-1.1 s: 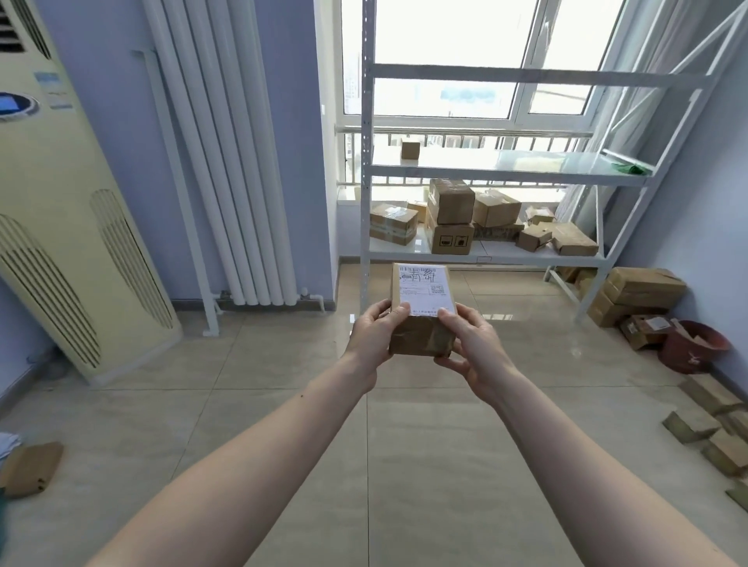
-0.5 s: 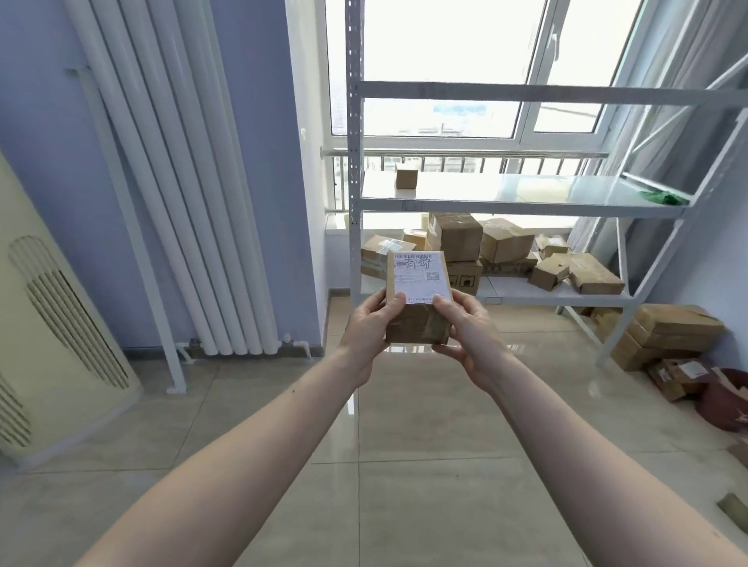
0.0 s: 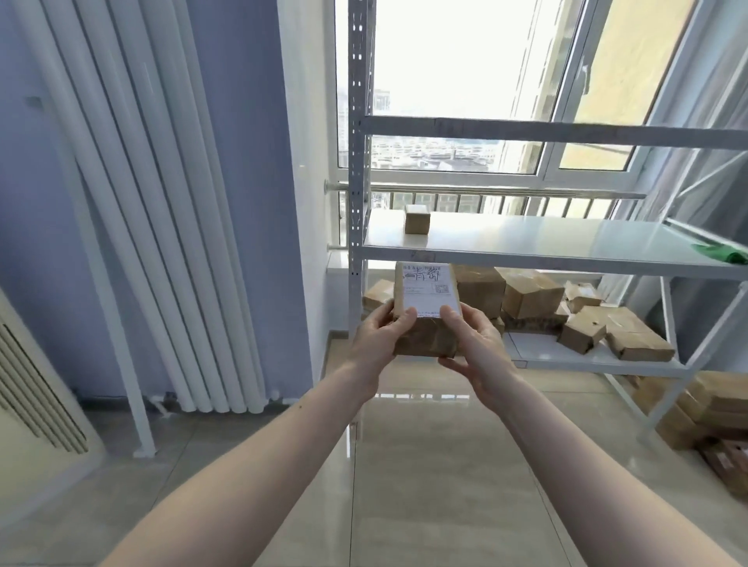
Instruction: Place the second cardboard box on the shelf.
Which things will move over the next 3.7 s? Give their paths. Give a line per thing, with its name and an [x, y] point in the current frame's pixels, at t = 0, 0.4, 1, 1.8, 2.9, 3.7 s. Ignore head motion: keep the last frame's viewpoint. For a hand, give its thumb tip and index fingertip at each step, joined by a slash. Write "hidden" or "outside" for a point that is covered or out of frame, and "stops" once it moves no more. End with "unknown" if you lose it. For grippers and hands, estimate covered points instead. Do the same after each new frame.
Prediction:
small taped cardboard box with white label: [425, 309] [426, 226] [446, 148] [447, 94] [442, 103] [437, 102]
left hand: [416, 312]/[417, 299] [418, 226]/[410, 221] [440, 150]/[432, 145] [440, 110]/[433, 92] [438, 111]/[426, 103] [432, 107]/[424, 103]
right hand: [441, 308]/[450, 301] [433, 228]/[448, 223] [448, 161]/[461, 147] [451, 97]/[453, 98] [447, 107]/[454, 93] [442, 103]/[448, 103]

